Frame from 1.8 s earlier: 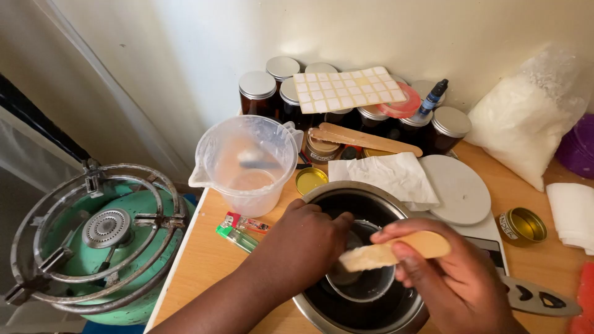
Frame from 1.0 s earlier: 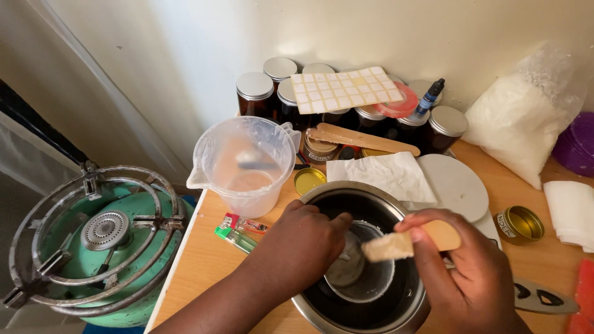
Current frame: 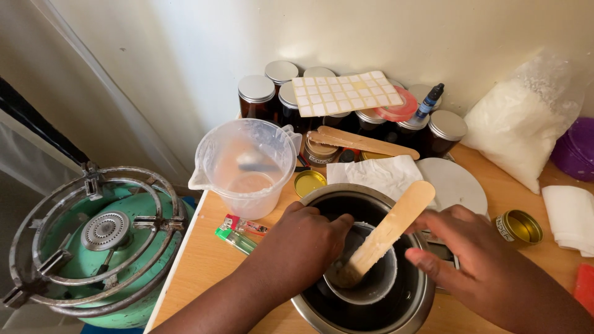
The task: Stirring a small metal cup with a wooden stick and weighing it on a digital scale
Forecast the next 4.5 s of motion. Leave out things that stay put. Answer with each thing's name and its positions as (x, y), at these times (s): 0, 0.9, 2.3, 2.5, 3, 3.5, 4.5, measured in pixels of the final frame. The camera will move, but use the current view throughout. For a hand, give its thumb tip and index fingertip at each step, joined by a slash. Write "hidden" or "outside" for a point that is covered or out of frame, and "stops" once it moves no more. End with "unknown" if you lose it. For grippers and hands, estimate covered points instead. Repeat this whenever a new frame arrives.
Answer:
wooden stirring stick: (385, 234) (385, 234) (397, 249) (409, 243) (399, 249) (392, 253) (409, 251)
left hand: (340, 240)/(341, 233) (339, 237)/(336, 238) (343, 255)/(341, 233) (341, 241)/(343, 227) (336, 242)/(338, 233) (338, 241)/(339, 232) (339, 237)/(335, 237)
right hand: (413, 253)/(407, 238) (445, 225)/(434, 223) (411, 241)/(400, 213) (424, 235)/(414, 212) (411, 240)/(397, 218) (403, 241)/(389, 215) (415, 238)/(404, 219)

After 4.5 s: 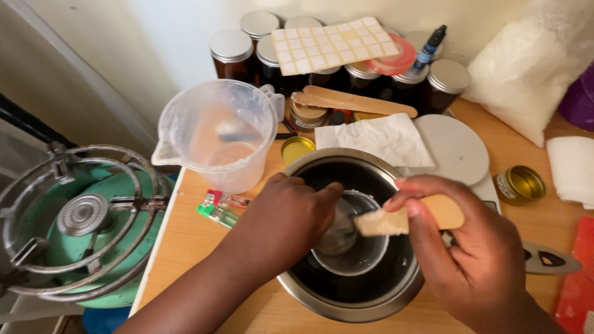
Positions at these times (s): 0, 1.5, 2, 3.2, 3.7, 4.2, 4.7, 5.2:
wooden stirring stick: (407, 218) (408, 219) (400, 226) (390, 234) (393, 223) (404, 233) (404, 222) (395, 229)
left hand: (330, 207)/(326, 207) (332, 209)/(337, 186) (333, 209)/(336, 189) (333, 210)/(335, 191) (339, 212)/(336, 194) (335, 207)/(333, 195) (335, 209)/(337, 187) (331, 212)/(334, 193)
right hand: (414, 205)/(401, 184) (414, 209)/(401, 186) (403, 219)/(387, 200) (398, 229)/(376, 221) (406, 220)/(389, 199) (410, 244)/(394, 221) (416, 219)/(395, 201) (405, 223)/(388, 209)

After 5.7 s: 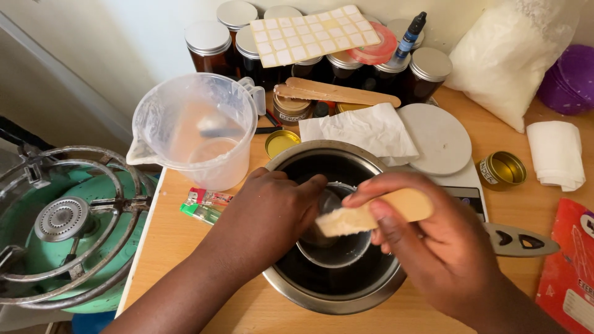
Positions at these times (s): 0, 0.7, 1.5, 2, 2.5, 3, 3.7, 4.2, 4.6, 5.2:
wooden stirring stick: (373, 213) (393, 203) (383, 214) (406, 210) (409, 214) (406, 208) (396, 206) (398, 198) (405, 198) (379, 195)
small metal cup: (335, 226) (335, 226) (335, 227) (342, 222) (345, 217) (347, 216) (341, 214) stops
left hand: (321, 205)/(319, 187) (318, 202)/(321, 180) (308, 200)/(305, 203) (326, 194)/(306, 204) (369, 271)/(323, 154) (352, 274)/(357, 153) (340, 269)/(348, 169) (343, 263)/(343, 169) stops
right hand: (382, 210)/(362, 193) (401, 187)/(386, 180) (390, 203)/(371, 189) (417, 195)/(397, 182) (421, 199)/(399, 183) (418, 196)/(398, 181) (404, 194)/(387, 178) (412, 184)/(393, 171) (420, 183)/(402, 169) (403, 188)/(374, 169)

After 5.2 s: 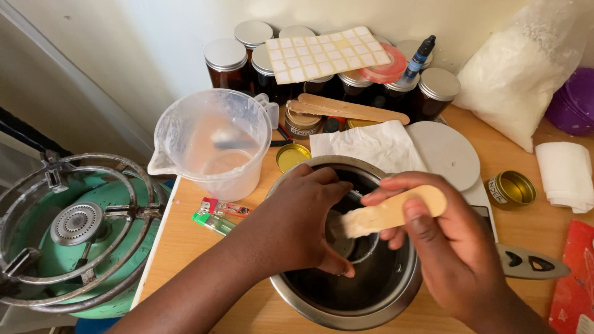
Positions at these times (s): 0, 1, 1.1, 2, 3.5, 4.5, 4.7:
wooden stirring stick: (390, 212) (391, 213) (383, 223) (382, 226) (382, 220) (395, 210) (410, 212)
small metal cup: (349, 230) (351, 233) (349, 232) (351, 239) stops
left hand: (351, 282)/(351, 186) (348, 289)/(355, 189) (349, 286)/(356, 195) (346, 297)/(364, 200) (343, 297)/(371, 206) (343, 297)/(370, 205) (344, 297)/(365, 198)
right hand: (414, 206)/(385, 187) (411, 208)/(384, 195) (394, 220)/(367, 205) (393, 223)/(367, 208) (392, 214)/(371, 205) (408, 198)/(393, 185) (421, 193)/(406, 185)

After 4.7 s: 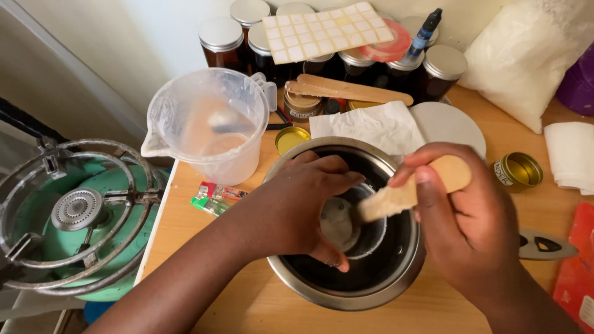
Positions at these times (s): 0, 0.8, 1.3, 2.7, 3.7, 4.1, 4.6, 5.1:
wooden stirring stick: (412, 190) (394, 195) (411, 199) (407, 190) (404, 184) (388, 197) (411, 192) (396, 200)
left hand: (343, 278)/(365, 179) (342, 278)/(372, 189) (345, 279)/(369, 181) (343, 285)/(372, 186) (339, 285)/(376, 191) (340, 285)/(371, 200) (340, 283)/(370, 185) (341, 284)/(373, 191)
right hand: (424, 170)/(408, 163) (400, 188)/(382, 172) (416, 186)/(394, 182) (417, 179)/(403, 168) (412, 174)/(405, 164) (388, 186)/(372, 186) (421, 176)/(402, 174) (395, 185)/(377, 192)

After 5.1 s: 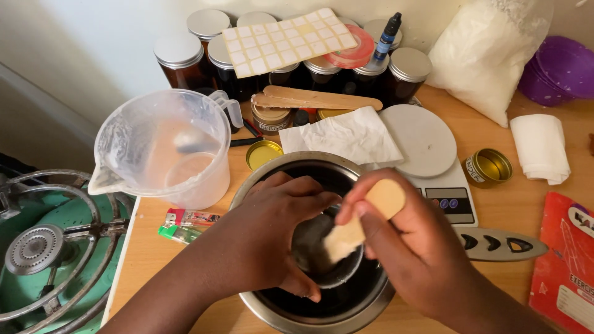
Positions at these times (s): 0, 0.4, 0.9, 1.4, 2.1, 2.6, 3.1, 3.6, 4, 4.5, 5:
left hand: (318, 310)/(345, 207) (318, 309)/(342, 200) (317, 311)/(346, 208) (319, 309)/(342, 202) (317, 311)/(342, 205) (321, 313)/(348, 210) (320, 316)/(351, 217) (317, 315)/(350, 216) (316, 314)/(349, 215) (317, 317)/(350, 218) (315, 317)/(352, 220)
right hand: (362, 205)/(345, 213) (380, 204)/(360, 213) (363, 210)/(342, 207) (374, 208)/(358, 203) (365, 215)/(346, 224) (363, 226)/(338, 224) (365, 228)/(343, 228) (365, 222)/(343, 223) (379, 215)/(355, 209) (367, 221)/(346, 220) (373, 220)/(347, 219)

